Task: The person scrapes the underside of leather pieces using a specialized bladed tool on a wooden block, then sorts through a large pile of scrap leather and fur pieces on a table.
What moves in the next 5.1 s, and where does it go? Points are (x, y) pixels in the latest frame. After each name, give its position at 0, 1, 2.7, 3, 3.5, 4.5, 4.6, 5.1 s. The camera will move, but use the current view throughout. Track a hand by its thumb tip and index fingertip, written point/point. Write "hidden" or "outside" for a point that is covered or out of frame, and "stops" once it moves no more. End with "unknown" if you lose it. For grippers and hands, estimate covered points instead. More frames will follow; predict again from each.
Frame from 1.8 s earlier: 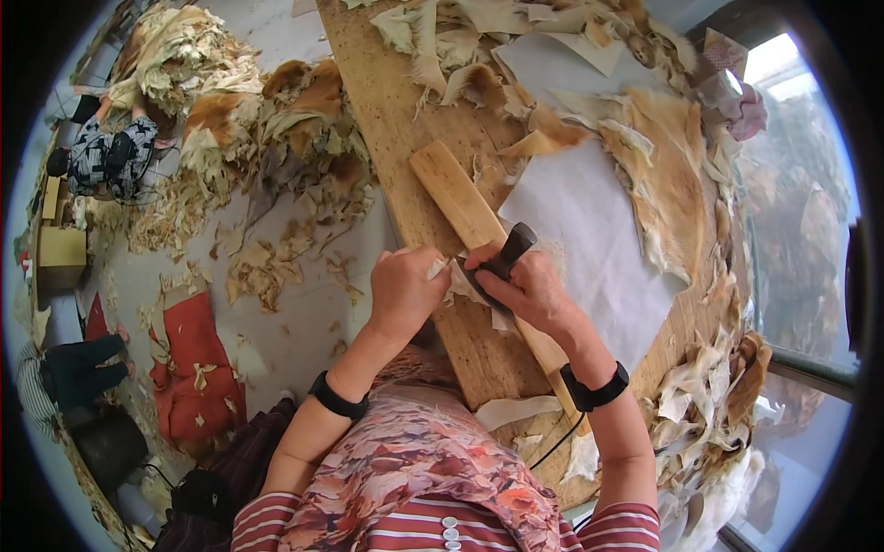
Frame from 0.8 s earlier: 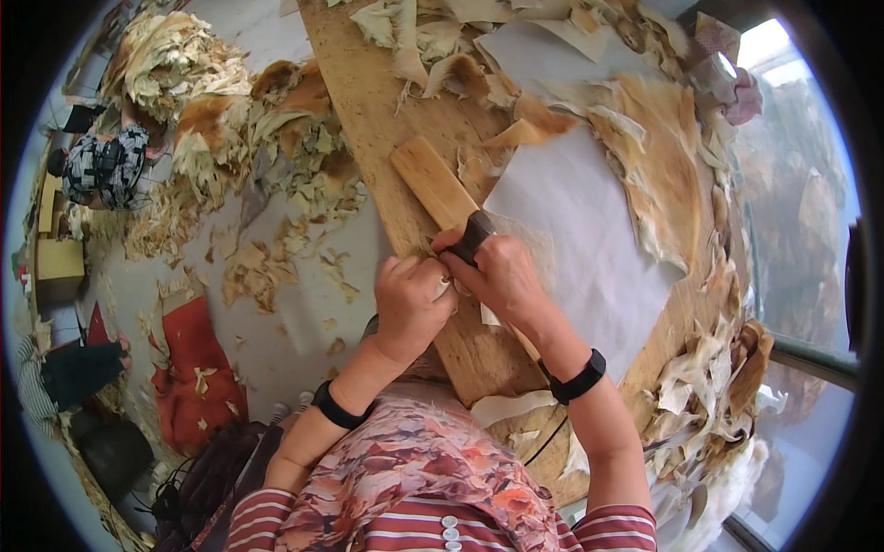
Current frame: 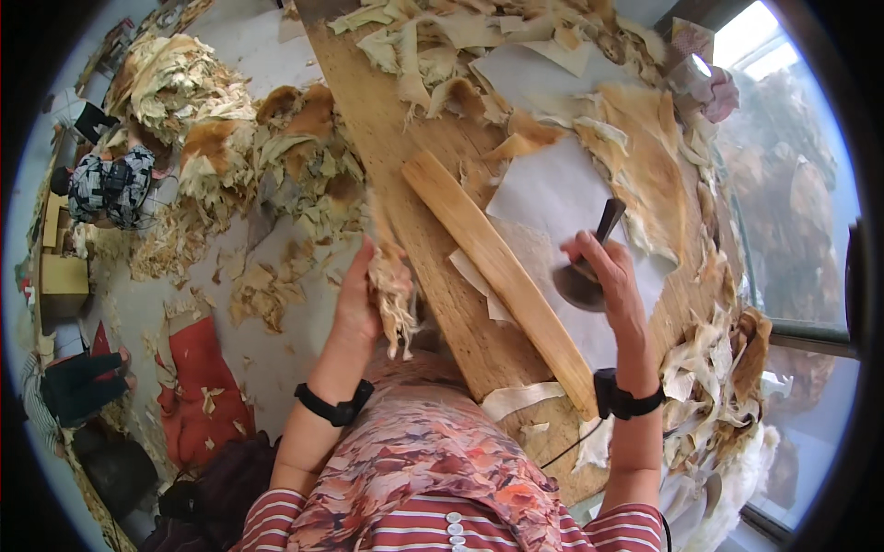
half-moon knife with dark handle: (586, 269) (537, 320) (655, 345) (671, 329) (578, 293) (521, 307) stops
long wooden slat: (506, 275) (492, 255) (589, 263) stops
white paper pattern sheet: (566, 228) (566, 228) (561, 269) stops
left hand: (371, 236)/(395, 252) (316, 263)/(306, 251) (470, 249)/(487, 230) (473, 323)/(478, 311) (474, 327)/(483, 312) (475, 327)/(473, 326) stops
right hand: (580, 235)/(570, 253) (528, 340)/(558, 326) (658, 339)/(668, 343) (665, 320)/(675, 329) (588, 272)/(564, 267) (500, 315)/(498, 298) (500, 316)/(498, 300) (506, 326)/(501, 312)

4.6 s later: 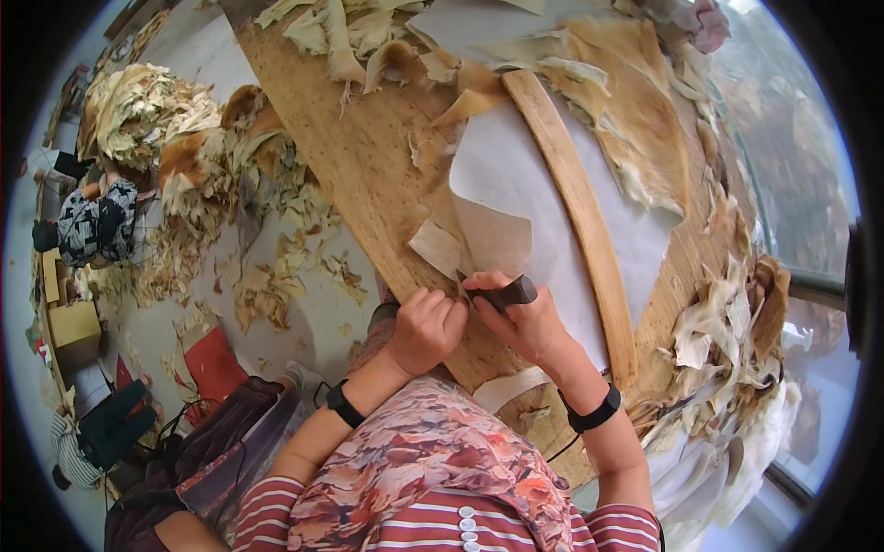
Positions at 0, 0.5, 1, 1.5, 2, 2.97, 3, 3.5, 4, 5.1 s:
half-moon knife with dark handle: (500, 293) (505, 297) (487, 278) (676, 298) (667, 269) (663, 284) stops
squarish tan and cream fur piece: hidden hidden hidden hidden hidden hidden hidden hidden (707, 391) (758, 309)
left hand: (457, 314)/(454, 313) (458, 314)/(458, 309) (460, 329)/(458, 327) (351, 309)/(342, 306) (456, 295)/(472, 267) (460, 295)/(468, 263) (460, 295)/(468, 263) (456, 292)/(464, 258) (457, 295)/(462, 258) (459, 304)/(464, 271)
right hand: (481, 302)/(475, 284) (489, 312)/(482, 296) (476, 296)/(471, 281) (651, 289)/(647, 312) (644, 271)/(657, 271) (641, 378)/(648, 370) (622, 385)/(629, 376) (673, 403)/(675, 402) (700, 393)/(707, 397) (756, 333)/(763, 324)

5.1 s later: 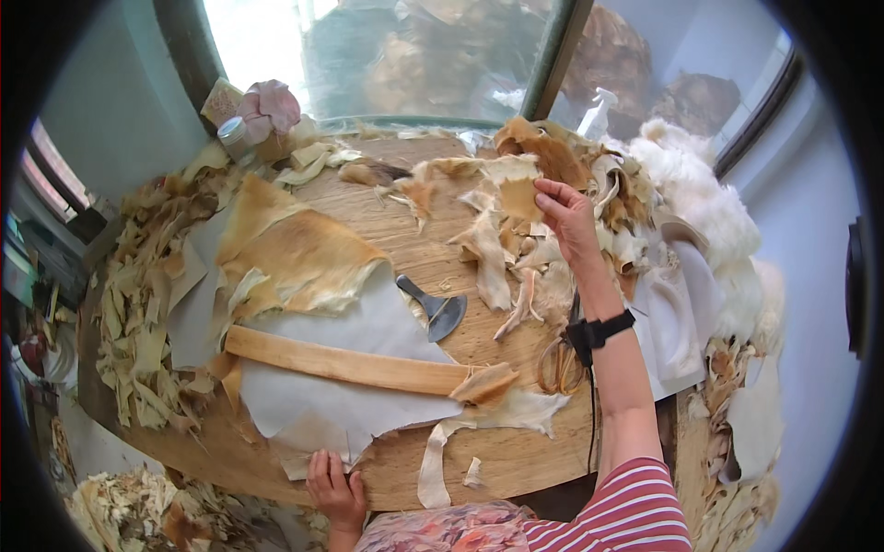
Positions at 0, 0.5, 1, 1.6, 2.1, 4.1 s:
white paper pattern sheet: (334, 392) (334, 392) (334, 392) (334, 392) (334, 392) (292, 371)
squarish tan and cream fur piece: (517, 190) (424, 357) (320, 499) (344, 497) (331, 501) (326, 398)
left hand: (356, 472)/(336, 455) (365, 473)/(336, 453) (312, 498)/(312, 485) (322, 496)/(314, 488) (311, 490)/(287, 459) (293, 404)/(291, 400)
right hand: (539, 201)/(536, 186) (450, 361)/(443, 321) (340, 493)/(335, 464) (368, 480)/(383, 484) (364, 490)/(337, 477) (337, 411)/(338, 403)

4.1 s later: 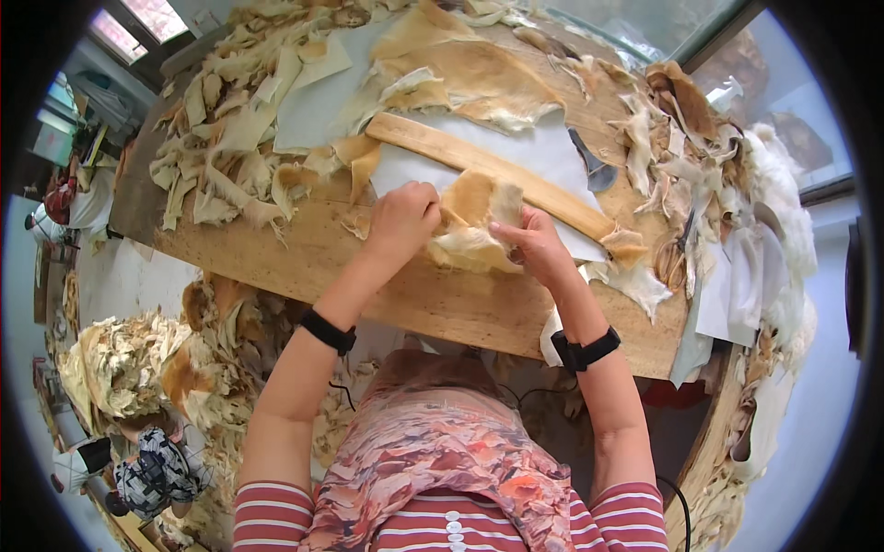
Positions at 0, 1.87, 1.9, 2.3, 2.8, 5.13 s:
white paper pattern sheet: (435, 177) (482, 202) stops
curved cream fur strip: (639, 142) (625, 151) stops
reddish-brown fur scrap with white edge: hidden (675, 140) (675, 140) (666, 132) (713, 155) hidden
left hand: (433, 207)/(432, 204) (458, 313)/(432, 280) (458, 313)/(432, 280) (446, 312)/(427, 281) (445, 311)/(427, 281) (507, 293)/(484, 261)
right hand: (491, 223)/(490, 217) (650, 180)/(646, 177) (658, 172)/(655, 168) (669, 148)/(666, 142) (737, 158)/(733, 150) (573, 212)/(566, 201)

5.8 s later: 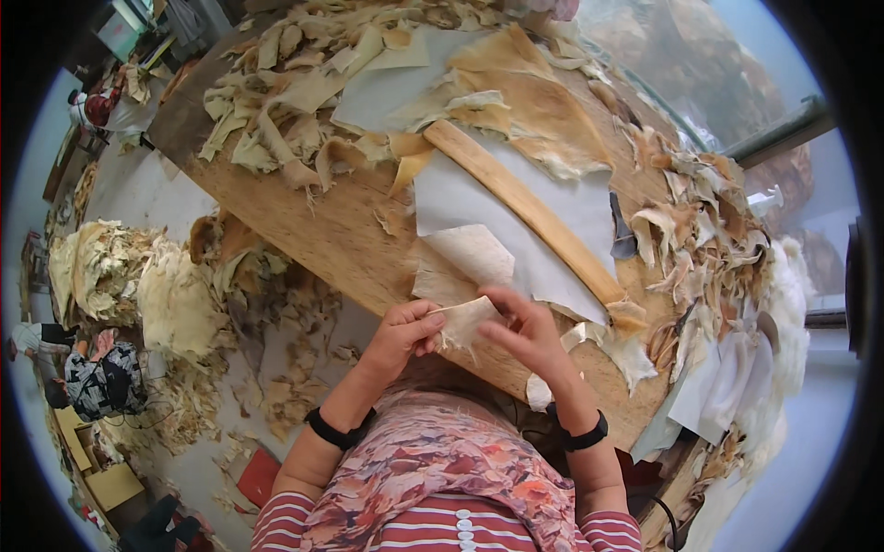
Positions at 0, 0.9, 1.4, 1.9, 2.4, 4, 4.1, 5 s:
triangular tan fur piece with pale back: (463, 323) (474, 340) hidden hidden hidden hidden hidden hidden
left hand: (441, 315)/(445, 327) (403, 301)/(396, 303) (338, 286)/(336, 285) (264, 232)/(261, 229) (230, 169)/(219, 160) (219, 115)/(216, 112) (222, 112)/(220, 109) (279, 76)/(279, 69)
right hand: (490, 320)/(488, 304) (509, 344)/(516, 361) (688, 280)/(678, 267) (447, 274)/(447, 260) (365, 275)/(369, 258) (342, 233)/(343, 219) (342, 233)/(342, 218) (337, 239)/(337, 223)

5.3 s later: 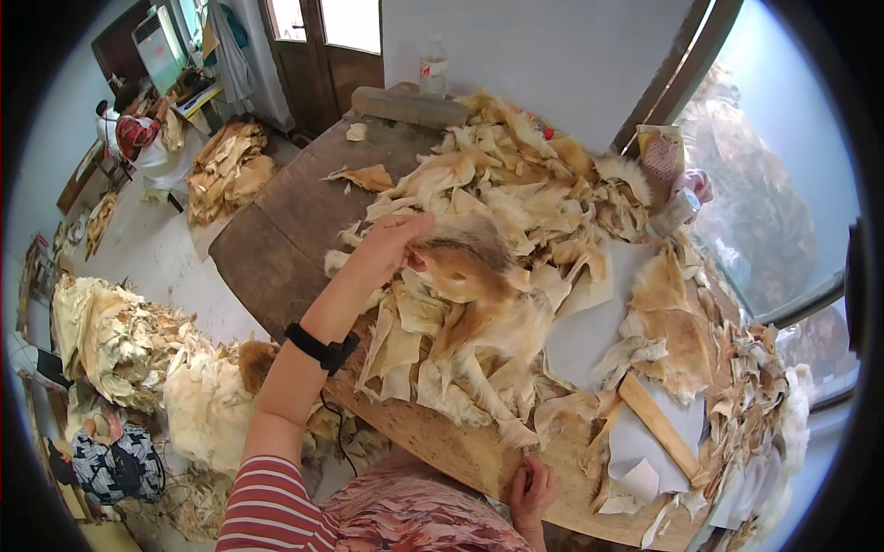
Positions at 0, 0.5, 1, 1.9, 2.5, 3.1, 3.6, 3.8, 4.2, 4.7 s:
brown and grey fur piece with a hole: (463, 262) (437, 291) stops
long golden fur piece: (431, 179) (431, 179) (450, 175) (396, 275) (421, 281) (452, 95) (460, 134) stops
pale cream fur scrap: hidden hidden hidden hidden hidden hidden (511, 214) (510, 216) (538, 188) hidden
left hand: (434, 218)/(436, 235) (412, 199)/(397, 200) (424, 193)/(418, 189) (357, 260)/(353, 254) (389, 267)/(390, 256) (440, 134)/(443, 116) (474, 206)/(474, 193) (493, 221)/(485, 211) (520, 187)/(515, 179) (473, 208)/(479, 199)

